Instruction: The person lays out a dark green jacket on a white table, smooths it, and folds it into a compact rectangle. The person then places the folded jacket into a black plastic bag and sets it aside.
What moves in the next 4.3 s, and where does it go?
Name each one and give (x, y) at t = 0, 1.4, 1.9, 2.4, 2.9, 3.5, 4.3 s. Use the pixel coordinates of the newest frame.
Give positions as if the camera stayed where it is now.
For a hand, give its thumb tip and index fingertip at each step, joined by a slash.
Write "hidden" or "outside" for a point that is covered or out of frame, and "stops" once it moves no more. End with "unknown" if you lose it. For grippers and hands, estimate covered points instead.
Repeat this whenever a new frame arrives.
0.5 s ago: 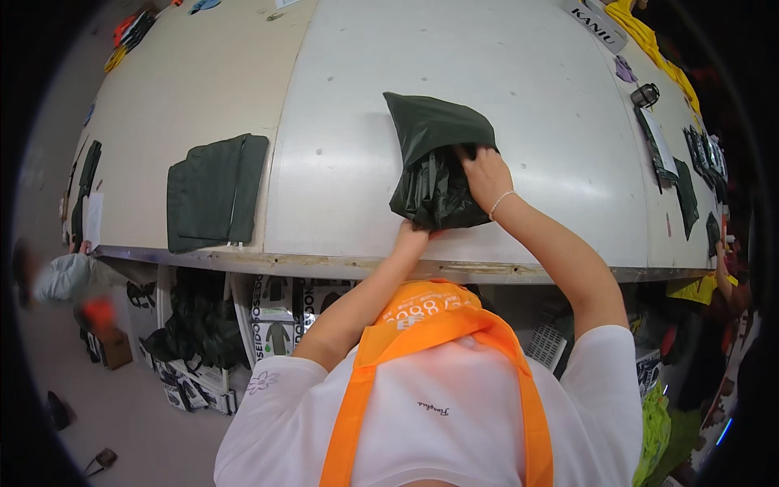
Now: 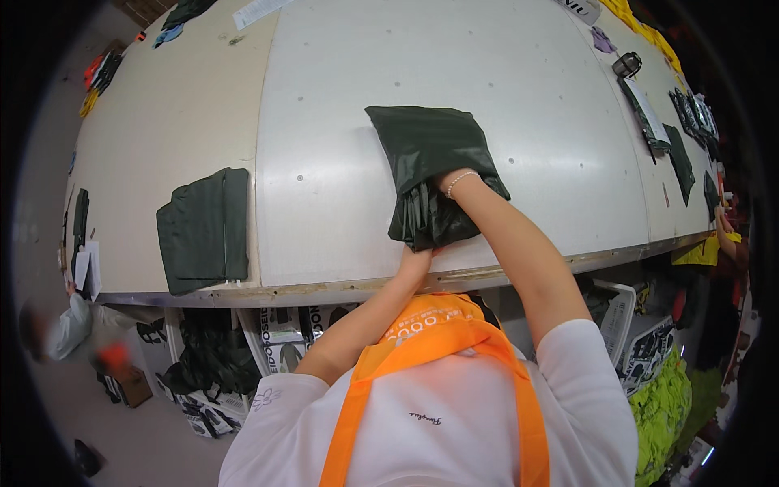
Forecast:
dark green zip bag: (432, 149) (439, 153) (442, 158) (457, 157) (460, 154) (466, 142) (478, 166)
folded glossy dark green jacket: (431, 214) (429, 211) (432, 210) (454, 192) (471, 181) (475, 167) (525, 178)
left hand: (432, 231)/(429, 220) (420, 224)/(426, 219) (418, 221)/(426, 216) (456, 257)/(461, 228) (455, 220)/(487, 199) (467, 199)/(503, 178) (497, 199)/(521, 165)
right hand: (413, 148)/(415, 127) (456, 208)/(459, 195) (441, 234)/(447, 214) (461, 215)/(453, 216) (465, 220)/(456, 217) (455, 194)/(446, 197) (483, 217)/(488, 218)

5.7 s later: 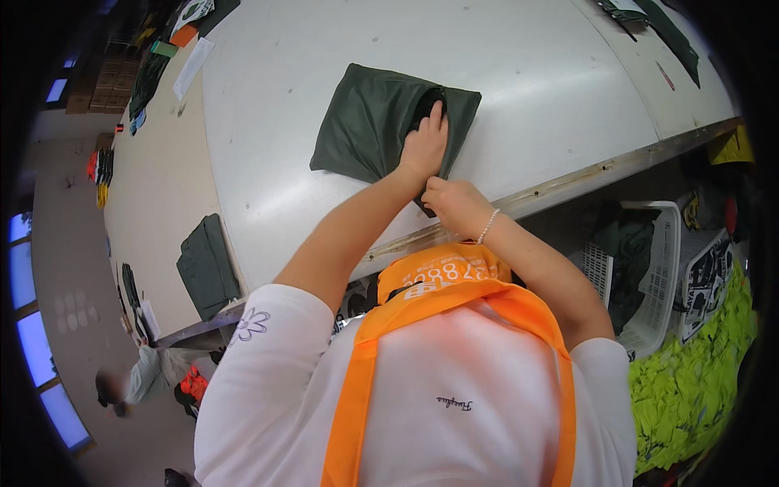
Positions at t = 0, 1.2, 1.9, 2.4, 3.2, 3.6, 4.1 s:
dark green zip bag: (392, 131) (402, 178) (410, 181) (410, 185) (418, 184) (417, 181) (410, 176)
left hand: (437, 138)/(442, 115) (472, 182)/(436, 133) (425, 136)/(418, 113) (405, 138)/(399, 115) (406, 112)/(406, 115) stops
right hand: (432, 206)/(430, 204) (483, 183)/(483, 159) (446, 120)/(443, 107) (419, 129)/(425, 130) (415, 109)/(414, 109) (411, 107)/(410, 107) (471, 186)/(470, 185)

